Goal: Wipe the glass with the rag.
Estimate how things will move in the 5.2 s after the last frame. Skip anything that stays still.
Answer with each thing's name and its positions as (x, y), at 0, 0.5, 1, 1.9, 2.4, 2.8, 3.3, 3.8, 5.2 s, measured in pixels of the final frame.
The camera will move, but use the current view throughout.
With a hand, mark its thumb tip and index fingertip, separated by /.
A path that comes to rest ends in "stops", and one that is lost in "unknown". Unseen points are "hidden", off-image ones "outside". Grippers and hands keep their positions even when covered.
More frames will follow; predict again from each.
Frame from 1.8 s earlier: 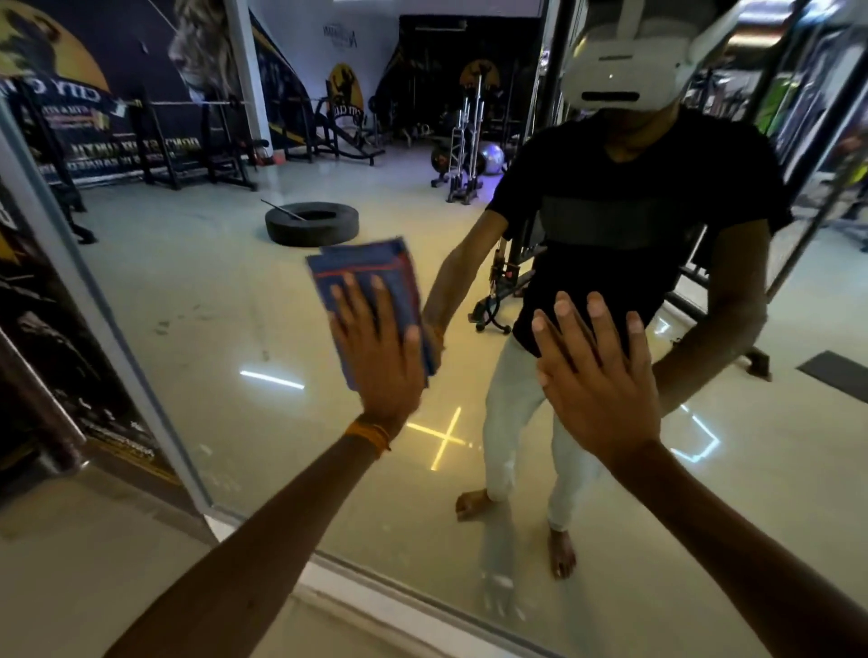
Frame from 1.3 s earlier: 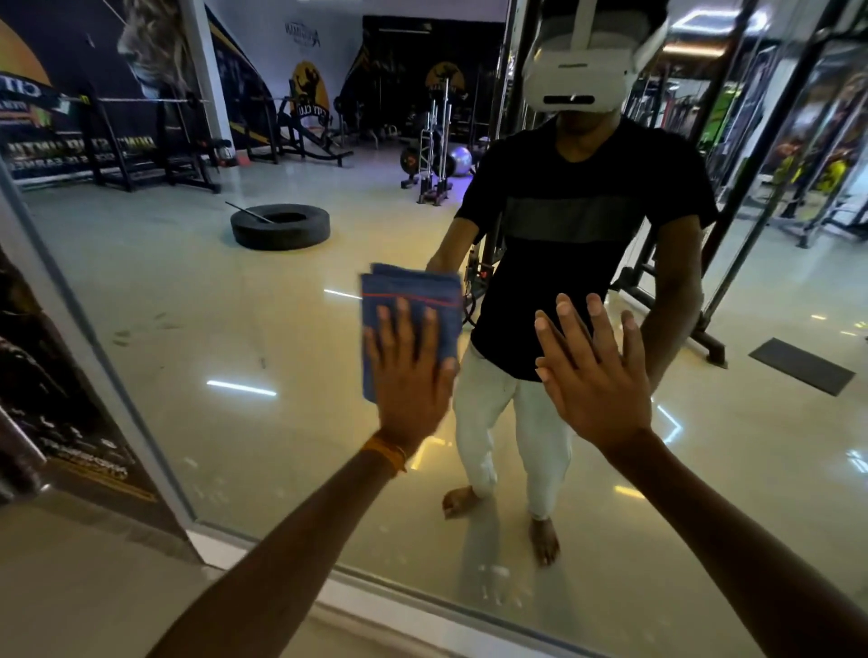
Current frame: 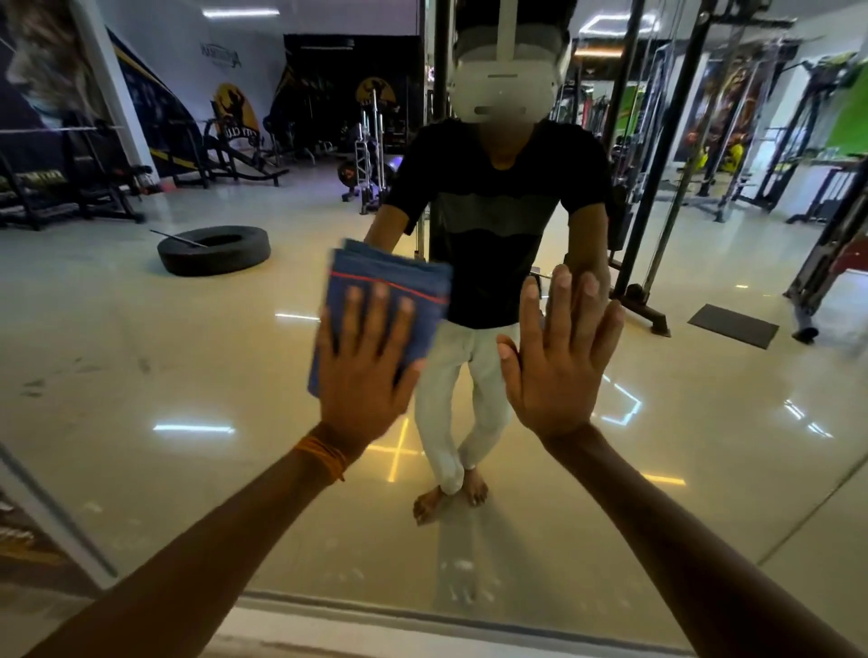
blue rag with red trim: (380, 320) (390, 326) (273, 280) (168, 139) (257, 91) (275, 120) (185, 147) (114, 229) (199, 359)
left hand: (422, 349)/(397, 295) (416, 360)/(413, 308) (316, 300)/(272, 243) (221, 171)/(167, 90) (309, 150)/(293, 61) (318, 165)/(306, 85) (233, 194)/(186, 112) (175, 258)/(113, 190) (230, 395)/(220, 354)
right hand: (504, 333)/(544, 279) (504, 329)/(544, 279) (472, 332)/(475, 283) (400, 273)/(408, 214) (484, 265)/(503, 199) (481, 266)/(497, 203) (389, 248)/(373, 178) (295, 242)/(274, 180) (338, 360)/(336, 320)

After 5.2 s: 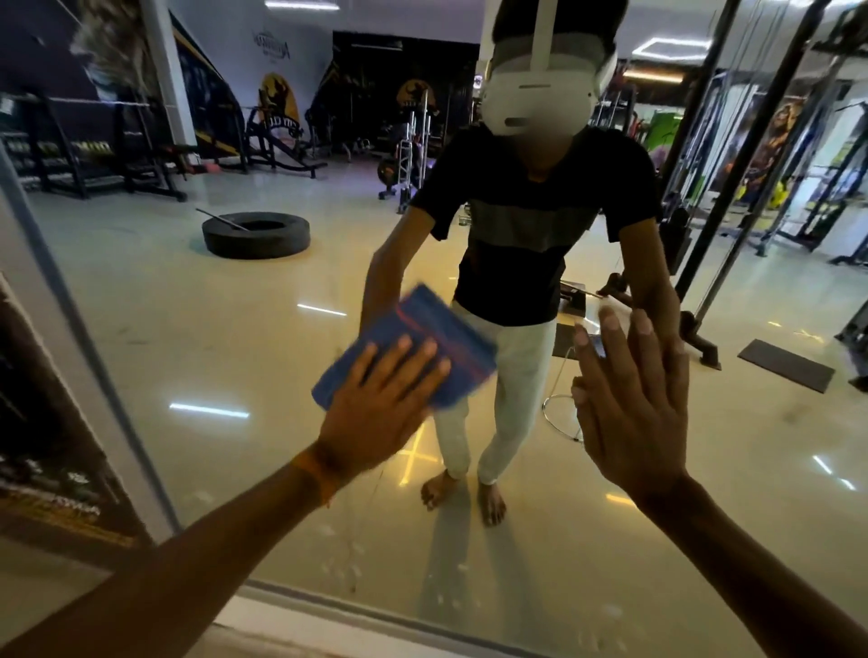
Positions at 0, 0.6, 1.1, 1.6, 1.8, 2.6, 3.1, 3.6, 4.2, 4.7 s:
blue rag with red trim: (407, 355) (449, 440) (446, 378) (330, 262) (230, 214) (288, 292) (325, 337) (325, 390) (234, 281) (246, 151)
left hand: (431, 399)/(440, 352) (459, 473)/(486, 441) (461, 417)/(480, 371) (357, 263)/(295, 234) (233, 198)/(180, 211) (299, 282)/(246, 286) (320, 318)/(271, 333) (320, 365)/(271, 378) (247, 266)/(185, 268) (289, 165)/(240, 97)
right hand: (581, 374)/(593, 328) (566, 390)/(587, 343) (575, 392)/(587, 346) (546, 287)/(529, 222) (546, 269)/(531, 190) (495, 231)/(478, 161) (482, 235)/(470, 173) (489, 227)/(467, 174) (478, 239)/(467, 173) (430, 152)/(422, 59)

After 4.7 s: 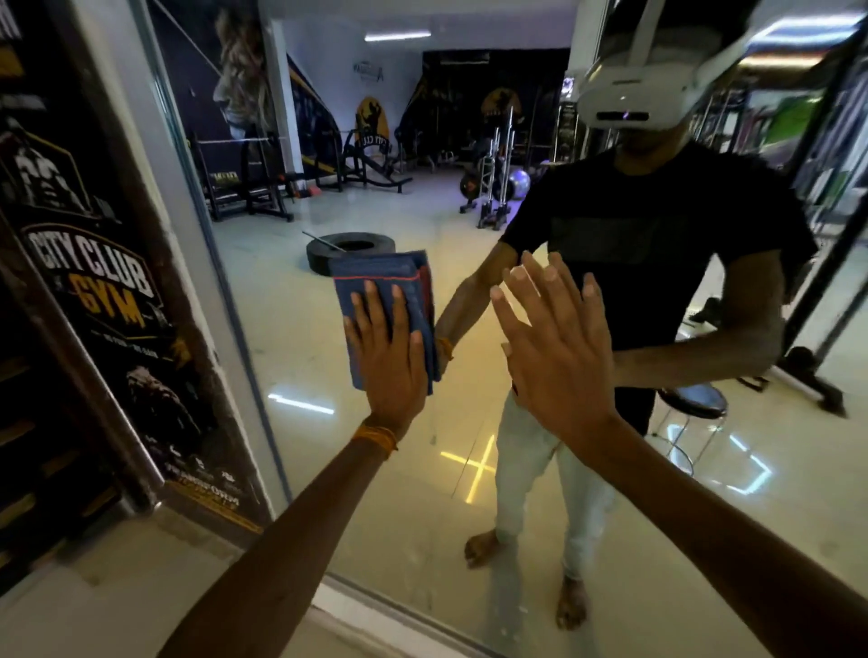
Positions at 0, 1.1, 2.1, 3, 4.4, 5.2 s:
blue rag with red trim: (385, 319) (273, 231) (323, 308) (339, 404) (294, 334) (263, 302)
left hand: (411, 325)/(383, 284) (292, 228)/(254, 196) (336, 305)/(305, 283) (340, 406)/(315, 405) (317, 341)/(291, 313) (285, 315)/(268, 275)
right hand: (511, 330)/(508, 280) (485, 289)/(486, 234) (491, 353)/(486, 312) (510, 374)/(491, 341) (414, 348)/(397, 318) (379, 311)/(366, 274)

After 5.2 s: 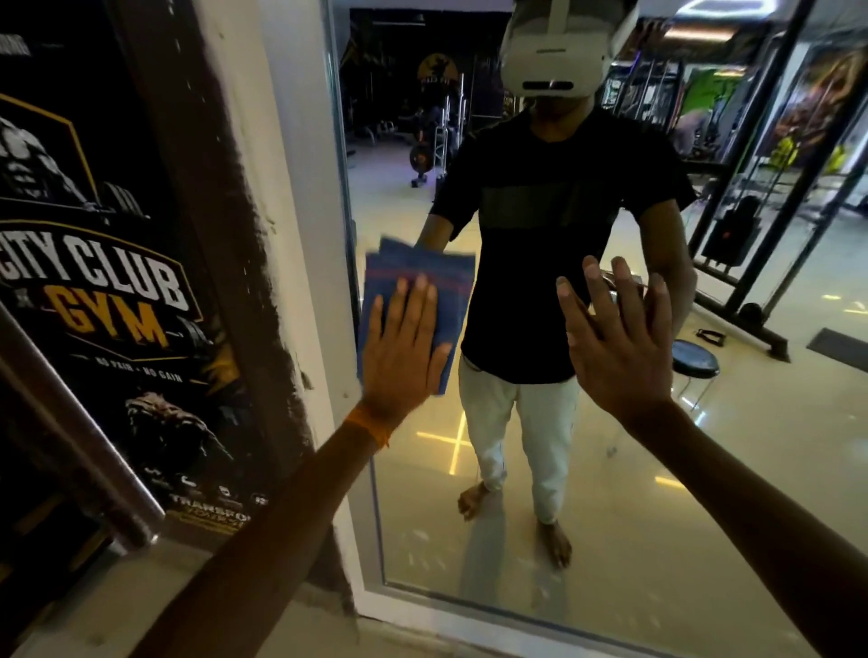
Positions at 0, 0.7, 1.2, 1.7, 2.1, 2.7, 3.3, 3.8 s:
blue rag with red trim: (414, 316) (404, 374) (405, 384) (412, 307) (414, 283) (399, 291) (479, 283) (545, 315)
left hand: (446, 330)/(417, 281) (434, 383)/(407, 344) (435, 391)/(408, 357) (441, 325)/(430, 269) (440, 306)/(434, 239) (431, 310)/(404, 244) (519, 321)/(496, 239) (568, 335)/(566, 276)
right hand: (571, 318)/(580, 277) (571, 320)/(580, 277) (569, 319)/(578, 277) (554, 309)/(565, 260) (527, 283)/(541, 215) (543, 303)/(548, 238) (643, 372)/(659, 319) (646, 414)/(658, 368)

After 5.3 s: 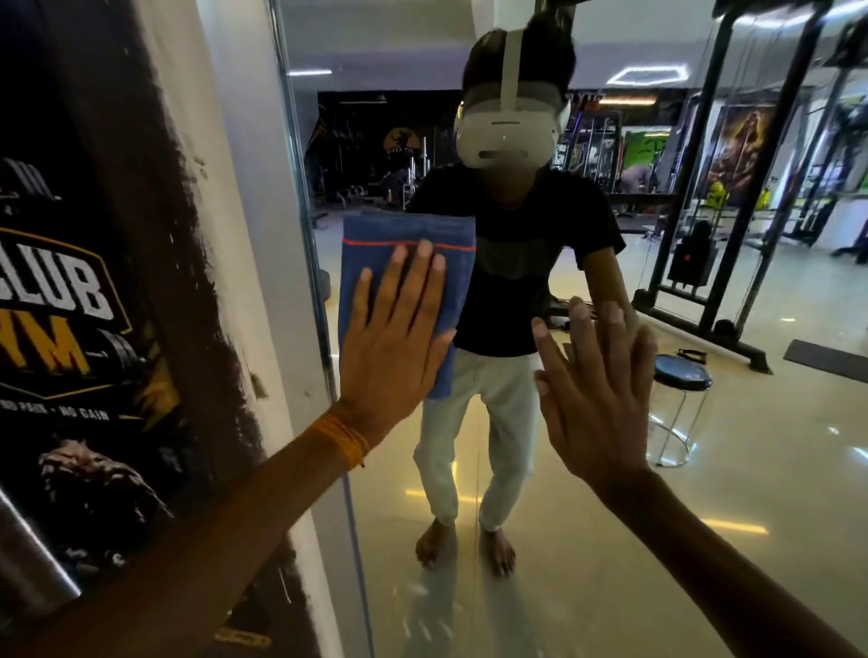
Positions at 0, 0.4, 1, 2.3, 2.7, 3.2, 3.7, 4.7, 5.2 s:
blue rag with red trim: (404, 301) (434, 363) (374, 341) (603, 83) (630, 276) (608, 256) (640, 325) (479, 624) outside
left hand: (448, 318)/(426, 257) (465, 384)/(464, 334) (419, 355)/(384, 298) (634, 112)/(657, 7) (649, 325)/(682, 249) (594, 296)/(668, 234) (665, 328)/(638, 259) (500, 609)/(494, 536) outside/(477, 657)
right hand: (542, 369)/(551, 319) (548, 390)/(556, 342) (597, 360)/(600, 305) (802, 248)/(831, 164) (808, 256)/(818, 177) (811, 286)/(817, 207) (775, 375)/(744, 351) (510, 578)/(455, 586) outside

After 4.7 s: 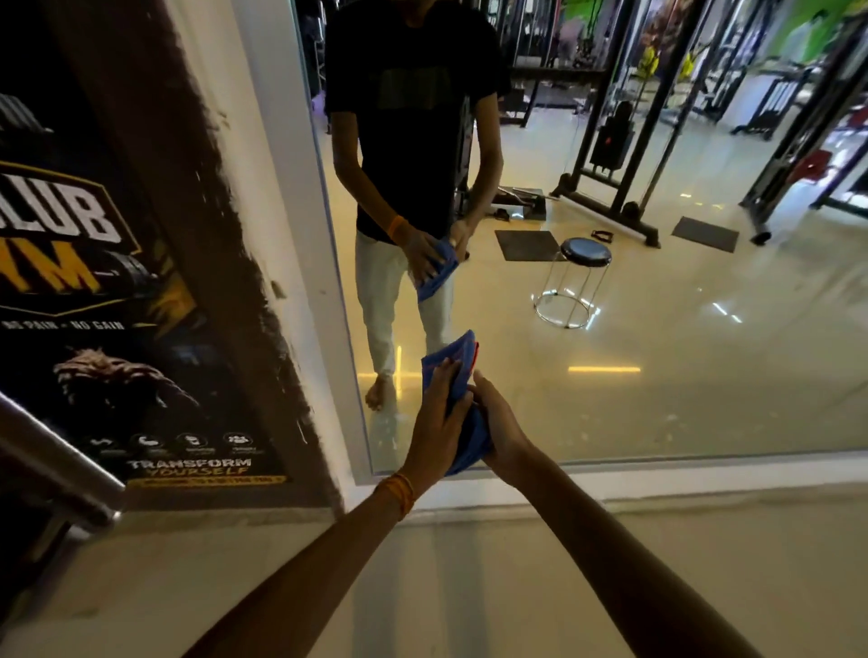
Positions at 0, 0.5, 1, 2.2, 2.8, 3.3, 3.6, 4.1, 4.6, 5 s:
blue rag with red trim: (457, 400) (450, 459) (471, 414) (433, 380) (431, 273) (394, 329) (405, 292) (427, 310) (431, 373) (434, 360)
left hand: (468, 392)/(463, 359) (440, 450)/(455, 420) (361, 388)/(362, 355) (358, 372)/(344, 352) (357, 352)/(339, 332) (358, 360)/(337, 339) (356, 371)/(340, 353) (356, 371)/(340, 354) (354, 370)/(339, 350) (355, 345)/(336, 323)
right hand: (472, 377)/(442, 388) (449, 450)/(444, 444) (473, 420)/(476, 402) (408, 391)/(406, 364) (398, 274)/(409, 233) (369, 342)/(357, 313) (373, 302)/(365, 260) (399, 312)/(399, 285) (411, 381)/(401, 363) (412, 364)/(406, 344)

